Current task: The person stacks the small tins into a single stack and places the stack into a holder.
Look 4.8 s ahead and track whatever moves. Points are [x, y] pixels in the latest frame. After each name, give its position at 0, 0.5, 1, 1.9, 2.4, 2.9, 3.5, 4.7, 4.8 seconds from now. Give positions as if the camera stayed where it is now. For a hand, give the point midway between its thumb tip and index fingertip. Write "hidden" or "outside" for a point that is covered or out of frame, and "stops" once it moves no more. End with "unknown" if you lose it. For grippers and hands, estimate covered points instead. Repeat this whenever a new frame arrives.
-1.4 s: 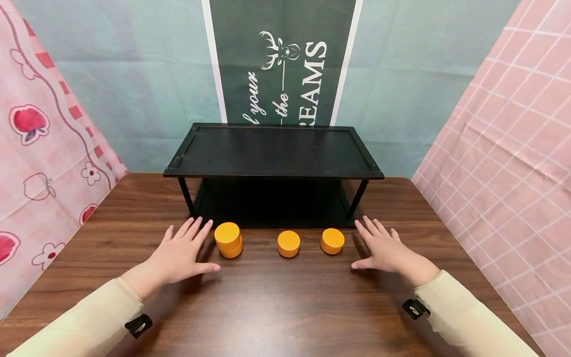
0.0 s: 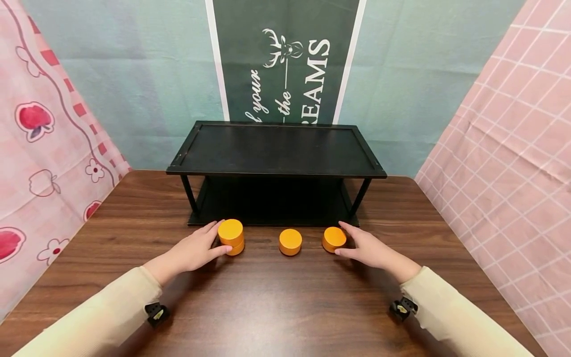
small round orange tin: [334, 239] [334, 239] [334, 239] [334, 239] [335, 236] [333, 232] [340, 220] [328, 219] [327, 219]
right hand: [345, 238] [344, 239] [343, 241] [341, 241] [342, 237] [341, 233] [347, 220] [336, 219] [334, 219]

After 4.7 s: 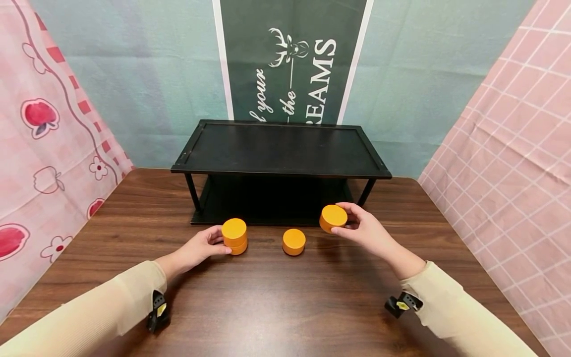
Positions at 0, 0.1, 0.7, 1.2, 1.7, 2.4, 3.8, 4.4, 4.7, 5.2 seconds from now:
small round orange tin: [333, 219] [332, 219] [323, 217] [314, 217] [308, 213] [296, 215] [275, 215] [265, 217] [260, 217] [253, 217]
right hand: [341, 219] [339, 219] [330, 217] [321, 217] [315, 213] [301, 214] [280, 214] [270, 215] [265, 216] [257, 217]

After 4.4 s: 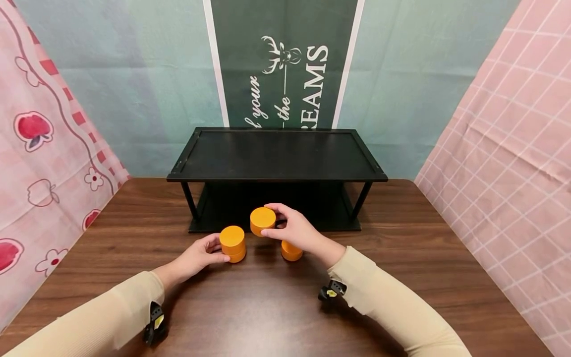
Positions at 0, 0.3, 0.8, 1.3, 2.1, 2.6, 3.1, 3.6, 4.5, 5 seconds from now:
small round orange tin: [262, 222] [258, 223] [250, 223] [240, 226] [231, 230] stops
right hand: [267, 221] [262, 222] [254, 222] [243, 224] [234, 228] [237, 228] [248, 228] [265, 227] [295, 226] [300, 240]

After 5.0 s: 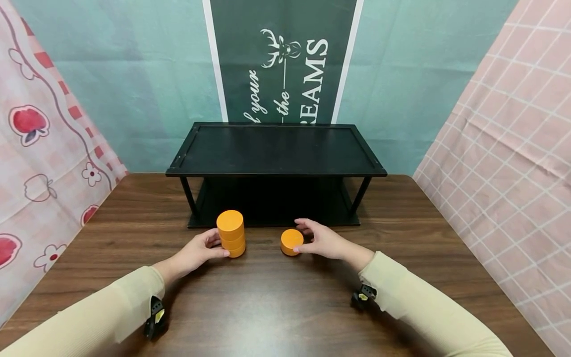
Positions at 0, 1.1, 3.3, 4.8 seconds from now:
small round orange tin: [292, 242] [290, 238] [277, 205] [251, 207]
right hand: [300, 235] [297, 239] [283, 204] [256, 206]

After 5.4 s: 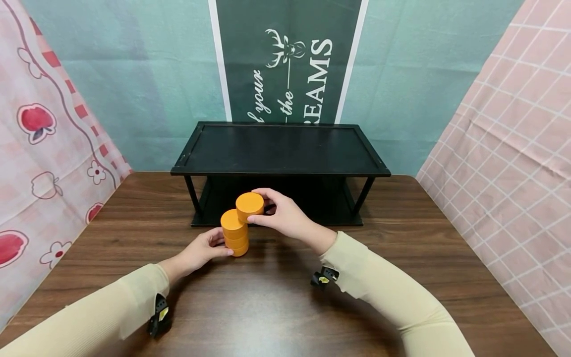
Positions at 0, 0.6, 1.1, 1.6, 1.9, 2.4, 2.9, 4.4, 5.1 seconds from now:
stacked pair of orange tins: [236, 242] [235, 242] [236, 242] [236, 241] [236, 242] [236, 242] [235, 243] [256, 241] [269, 239]
small round orange tin: [233, 224] [233, 224] [233, 224] [233, 224] [233, 224] [233, 224] [234, 228] [255, 226] [270, 225]
small round orange tin: [250, 207] [240, 209] [232, 212] [232, 212] [232, 212] [233, 213] [232, 213] [254, 211] [270, 209]
left hand: [237, 243] [237, 243] [237, 243] [237, 243] [237, 242] [237, 243] [236, 243] [254, 242] [268, 241]
right hand: [254, 207] [244, 208] [235, 211] [236, 211] [236, 210] [244, 214] [246, 243] [262, 243] unknown

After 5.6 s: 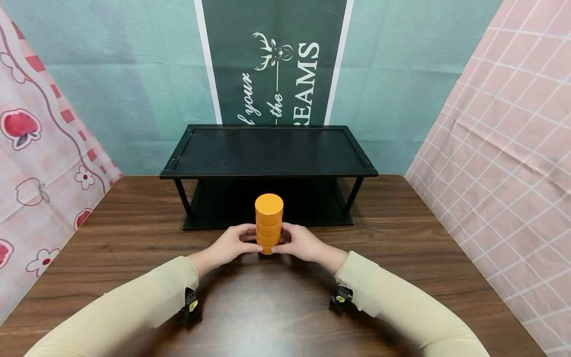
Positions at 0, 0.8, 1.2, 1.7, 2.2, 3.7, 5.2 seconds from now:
stacked pair of orange tins: [269, 239] [281, 238] [281, 235] [283, 224] [284, 205] [283, 158] [279, 150]
small round orange tin: [269, 224] [282, 223] [283, 219] [285, 206] [285, 184] [285, 134] [280, 127]
small round orange tin: [269, 209] [284, 207] [284, 203] [287, 189] [288, 165] [287, 109] [282, 106]
left hand: [267, 241] [280, 239] [281, 236] [282, 225] [282, 208] [281, 160] [277, 151]
right hand: [275, 242] [287, 241] [288, 238] [290, 227] [292, 209] [292, 160] [287, 151]

